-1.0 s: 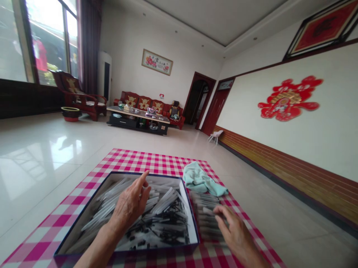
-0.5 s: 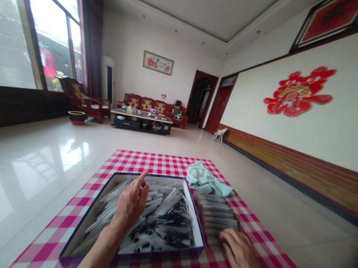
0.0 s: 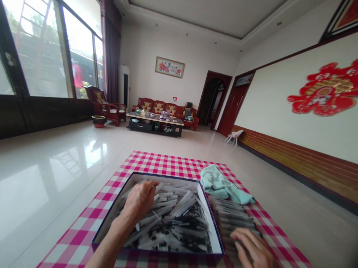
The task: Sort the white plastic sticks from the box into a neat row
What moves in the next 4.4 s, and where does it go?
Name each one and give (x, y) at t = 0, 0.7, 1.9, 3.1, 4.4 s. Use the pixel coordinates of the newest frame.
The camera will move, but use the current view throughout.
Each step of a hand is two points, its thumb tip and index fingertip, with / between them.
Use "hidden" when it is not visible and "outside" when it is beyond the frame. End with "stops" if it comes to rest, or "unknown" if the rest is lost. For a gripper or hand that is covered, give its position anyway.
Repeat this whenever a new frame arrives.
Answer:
translucent white plastic pen: hidden (149, 208) (159, 187) (176, 201) (161, 193)
thin pen refill: hidden (167, 228) (169, 207) (191, 192) hidden
left hand: (154, 186)/(160, 185) (149, 210)/(150, 216) (165, 185)/(168, 184) (178, 204)/(182, 202) (166, 191)/(171, 183)
right hand: (235, 239)/(228, 234) (181, 241)/(181, 256) (174, 206)/(170, 211) (200, 184)/(199, 181) (173, 227)/(166, 231)

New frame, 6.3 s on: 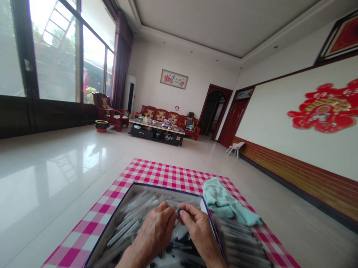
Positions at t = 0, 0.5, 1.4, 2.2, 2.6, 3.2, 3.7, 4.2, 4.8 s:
translucent white plastic pen: (176, 212) (177, 214) (177, 214) (179, 218) (180, 232) (180, 234) (179, 232) (182, 233) (176, 222)
left hand: (175, 213)/(176, 223) (177, 216)/(176, 228) (177, 218)/(176, 229) (177, 220)/(176, 230) (176, 232)/(176, 242) (175, 236)/(175, 246) (175, 238)/(176, 248) (172, 237)/(175, 239) (164, 214)/(162, 232)
right hand: (181, 209)/(177, 208) (182, 208)/(183, 220) (183, 207)/(183, 222) (186, 210)/(183, 224) (188, 230)/(183, 240) (188, 234)/(183, 240) (187, 231)/(183, 244) (194, 226)/(190, 238) (202, 220)/(195, 224)

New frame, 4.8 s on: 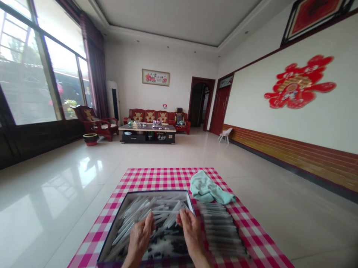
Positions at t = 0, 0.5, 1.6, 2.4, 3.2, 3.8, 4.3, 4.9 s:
translucent white plastic pen: (163, 216) (141, 215) (133, 214) (135, 213) (145, 215) (165, 218) (162, 222) (162, 224)
left hand: (152, 212)/(154, 226) (144, 210)/(146, 213) (133, 217)/(135, 211) (135, 217)/(137, 211) (141, 219)/(144, 211) (155, 227)/(161, 221) (157, 226)/(159, 234) (155, 228)/(159, 233)
right hand: (181, 210)/(178, 214) (167, 235)/(162, 234) (145, 247)/(141, 247) (152, 237)/(147, 240) (158, 221)/(156, 217) (169, 211)/(168, 213) (165, 217)/(167, 220) (165, 219)/(168, 222)

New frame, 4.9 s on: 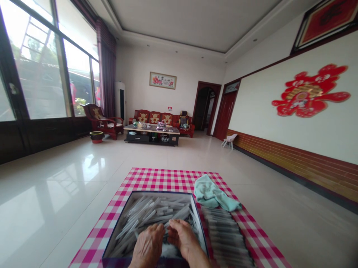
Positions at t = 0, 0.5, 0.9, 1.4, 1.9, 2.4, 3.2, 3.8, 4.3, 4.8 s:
translucent white plastic pen: (166, 226) (169, 223) (189, 205) (222, 236) (224, 235) hidden hidden hidden hidden hidden
translucent white plastic pen: hidden hidden hidden hidden hidden (143, 215) (145, 217) (156, 219) (160, 220) (161, 219)
thin pen refill: hidden hidden hidden hidden hidden hidden hidden hidden (180, 228) (177, 209)
left hand: (159, 229)/(163, 235) (160, 229)/(165, 232) (160, 227)/(160, 207) (161, 228)/(162, 212) (153, 222)/(156, 216) (144, 219)/(146, 211) (142, 219)/(146, 212) (152, 227)/(157, 218) (154, 229)/(160, 221) (157, 228)/(162, 218)
right hand: (170, 221)/(173, 224) (164, 229)/(164, 227) (201, 200)/(199, 199) (227, 239)/(218, 238) (226, 243)/(216, 236) (171, 239)/(164, 242) (159, 241)/(156, 237) (164, 223)/(159, 218) (189, 231)/(182, 233) (187, 200)/(185, 201)

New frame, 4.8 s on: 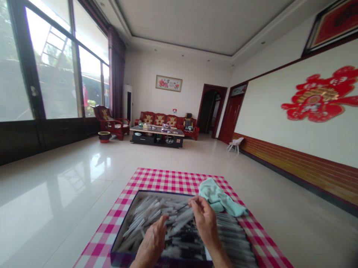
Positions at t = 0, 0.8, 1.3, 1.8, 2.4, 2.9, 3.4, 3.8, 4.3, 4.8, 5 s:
thin pen refill: (182, 209) (173, 216) hidden hidden hidden hidden hidden hidden hidden hidden hidden
left hand: (162, 228)/(167, 218) (166, 226)/(170, 221) (164, 218)/(167, 220) (163, 217)/(166, 218) (165, 221)/(169, 224) (166, 224)/(170, 232) (164, 224)/(167, 233) (164, 226)/(166, 236) stops
right hand: (193, 202)/(191, 203) (177, 208)/(178, 211) (170, 229)/(165, 230) unknown

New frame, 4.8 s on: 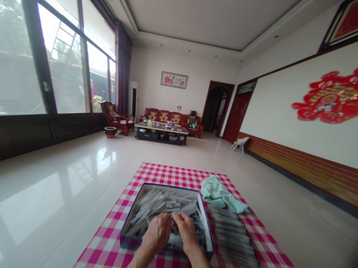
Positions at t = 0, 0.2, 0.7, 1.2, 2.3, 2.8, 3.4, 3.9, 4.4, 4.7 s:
translucent white plastic pen: (171, 215) (171, 215) (171, 215) (171, 215) (171, 215) (172, 215) (157, 203) stops
left hand: (169, 217)/(171, 225) (168, 218)/(170, 226) (169, 217)/(171, 226) (168, 218)/(171, 225) (169, 218)/(171, 225) (170, 217)/(173, 213) (162, 207)/(162, 206) (156, 207)/(157, 210) (158, 207)/(157, 214) (156, 207)/(157, 210)
right hand: (173, 211)/(172, 219) (174, 209)/(172, 218) (175, 210)/(173, 221) (174, 211)/(174, 222) (173, 212)/(173, 220) (176, 209)/(175, 218) (166, 221)/(165, 220) (166, 231)/(158, 229) (163, 232)/(157, 238) (165, 233)/(157, 237)

